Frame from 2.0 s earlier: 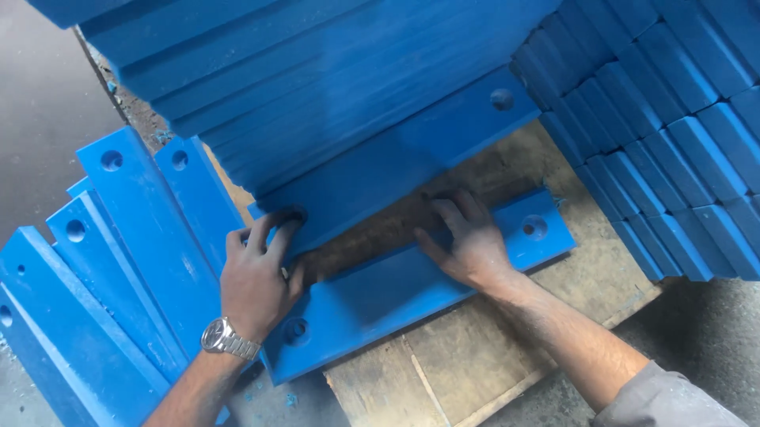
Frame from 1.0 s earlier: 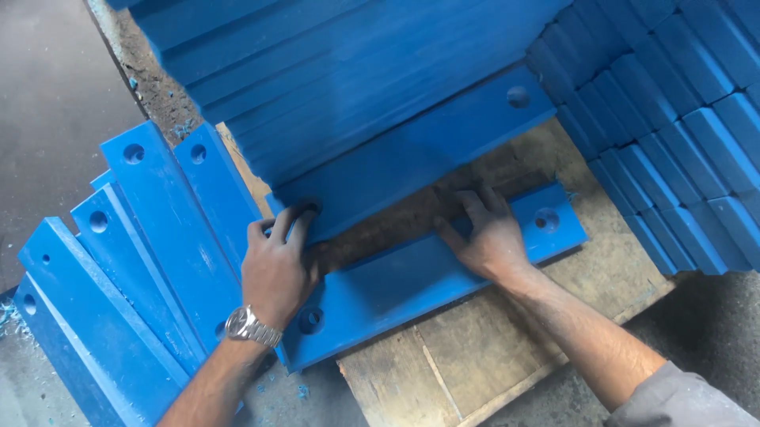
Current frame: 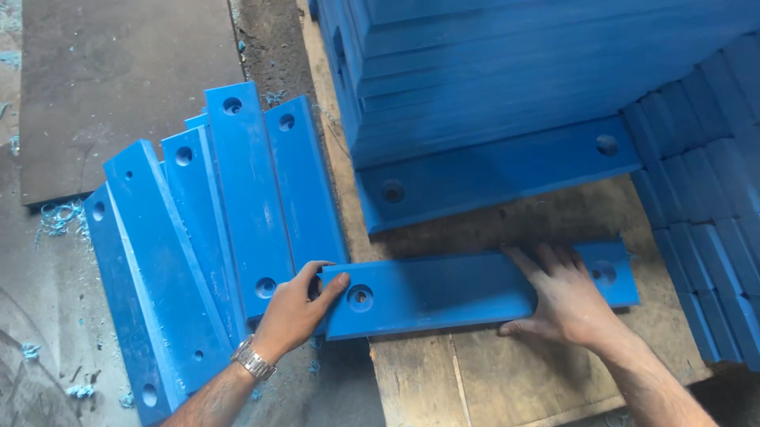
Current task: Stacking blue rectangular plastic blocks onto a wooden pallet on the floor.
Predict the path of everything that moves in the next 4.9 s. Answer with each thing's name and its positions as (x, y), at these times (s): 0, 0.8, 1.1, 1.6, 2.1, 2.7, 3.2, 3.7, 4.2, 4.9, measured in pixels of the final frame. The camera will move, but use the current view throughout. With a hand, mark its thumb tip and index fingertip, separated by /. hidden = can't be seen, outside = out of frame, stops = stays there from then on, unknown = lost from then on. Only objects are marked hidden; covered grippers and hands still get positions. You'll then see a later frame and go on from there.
blue plastic block: (477, 288) (493, 166) (467, 178) (467, 178) (467, 178) (467, 178) (467, 178) (467, 178) (467, 178) hidden
blue plastic block: (308, 190) (308, 190) (308, 190) (308, 190) (313, 225) (302, 224) (272, 279) (235, 355) (453, 258) (544, 121)
blue plastic block: hidden hidden hidden hidden hidden hidden (328, 302) (387, 297) (456, 291) (536, 167)
left hand: (347, 278)/(329, 261) (372, 241)/(333, 184) (282, 303)/(253, 272) (282, 350)/(254, 321) (320, 323)/(310, 332) (316, 317)/(320, 324) (249, 379)/(273, 373) outside (297, 311)/(293, 286) (393, 191)/(359, 185)
right hand: (504, 334)/(506, 242) (498, 210)/(511, 167) (474, 273)/(488, 240) (424, 314)/(425, 285) (392, 341)/(385, 318) (332, 345)/(334, 328) (301, 261)/(320, 282) (265, 337)/(296, 304) (510, 253)/(475, 232) (570, 138)/(547, 142)

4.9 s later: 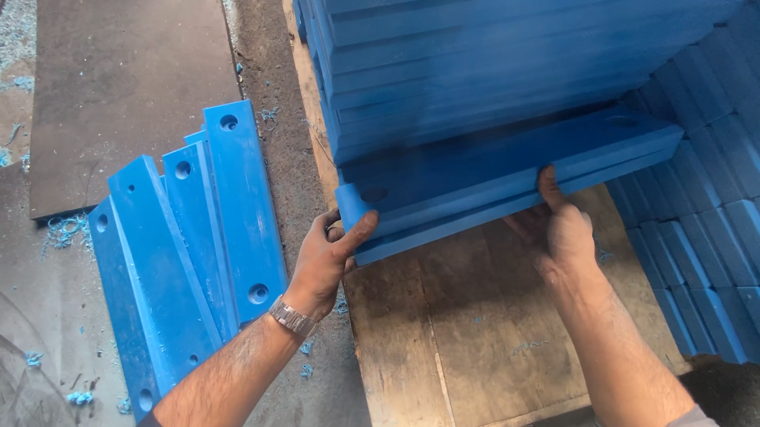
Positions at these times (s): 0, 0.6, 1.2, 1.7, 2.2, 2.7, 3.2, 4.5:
blue plastic block: (511, 160) (488, 197) (488, 197) hidden hidden hidden hidden hidden
blue plastic block: (520, 196) (514, 241) (471, 172) stops
blue plastic block: (160, 270) (160, 270) (160, 270) (160, 270) (181, 291) (136, 308) (135, 315) (508, 180)
blue plastic block: (121, 311) (121, 311) (121, 311) (121, 311) (121, 311) (121, 311) (146, 327) (511, 227)
left hand: (371, 222)/(343, 213) (388, 331)/(337, 246) (342, 213)/(286, 176) (323, 260)/(311, 227) (217, 335)/(148, 336) (121, 379)/(95, 367) (169, 367)/(72, 355) (389, 303)/(411, 197)
right hand: (547, 171)/(530, 172) (546, 235)/(540, 232) (531, 199)/(520, 200) (501, 242)/(490, 246) (459, 300)/(463, 287) (468, 299)/(472, 277) (446, 301)/(457, 269) (604, 205)/(551, 182)

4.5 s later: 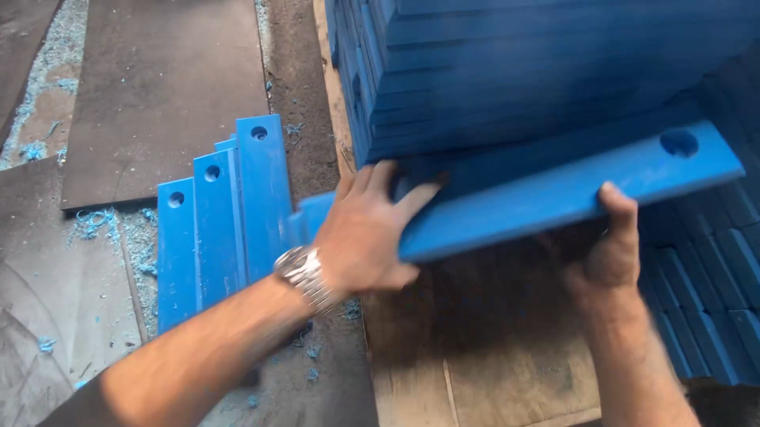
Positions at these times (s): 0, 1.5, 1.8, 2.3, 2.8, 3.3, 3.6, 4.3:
blue plastic block: (522, 225) (542, 215) hidden hidden hidden hidden hidden hidden
blue plastic block: (177, 261) (177, 261) (177, 261) (177, 261) (190, 292) (190, 274) (233, 258) (205, 320)
blue plastic block: (218, 237) (218, 237) (218, 237) (218, 237) (218, 237) (218, 237) (249, 278) (173, 296)
left hand: (412, 270)/(442, 176) (358, 210)/(365, 213) (292, 269)/(262, 257) (285, 258)/(250, 245) (204, 298)/(174, 308) (172, 272)/(186, 286) (234, 258)/(226, 267) (178, 362)/(162, 330)
right hand: (604, 198)/(561, 184) (531, 282)/(524, 278) (511, 305)/(507, 301) (467, 327)/(468, 322) (415, 338)/(420, 333) (413, 331)/(420, 331) (410, 335)/(416, 335) (355, 400)/(358, 386)

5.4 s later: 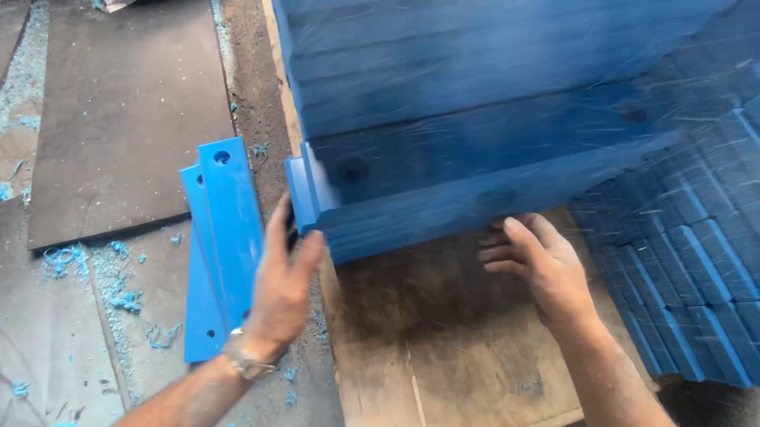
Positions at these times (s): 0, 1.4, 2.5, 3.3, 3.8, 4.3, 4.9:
blue plastic block: hidden (278, 246) (280, 226) (284, 214) (273, 384) (433, 359) (502, 140)
blue plastic block: (202, 219) (202, 219) (273, 237) (273, 225) (219, 384) (403, 327) (552, 174)
left hand: (316, 237)/(281, 196) (293, 279)/(236, 296) (318, 308)/(275, 313) (282, 275)/(243, 266) outside outside/(287, 387) (386, 241)/(325, 183)
right hand: (513, 221)/(500, 222) (417, 336)/(424, 336) (384, 348)/(390, 348) (378, 356)/(382, 358) (307, 387)/(300, 365) (494, 392)/(461, 355) (563, 263)/(548, 250)

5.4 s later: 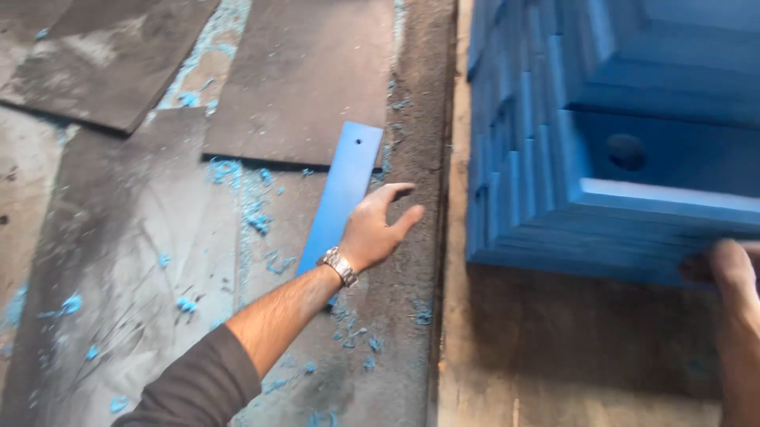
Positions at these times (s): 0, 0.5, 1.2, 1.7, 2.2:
blue plastic block: (338, 208) (341, 213) (320, 279) (689, 320) outside
left hand: (414, 214)/(402, 189) (345, 289)/(308, 240) (243, 415)/(304, 310) unknown
right hand: (715, 251)/(701, 265) (542, 351)/(548, 342) (421, 378)/(414, 349) (655, 420)/(612, 335) outside/(756, 263)

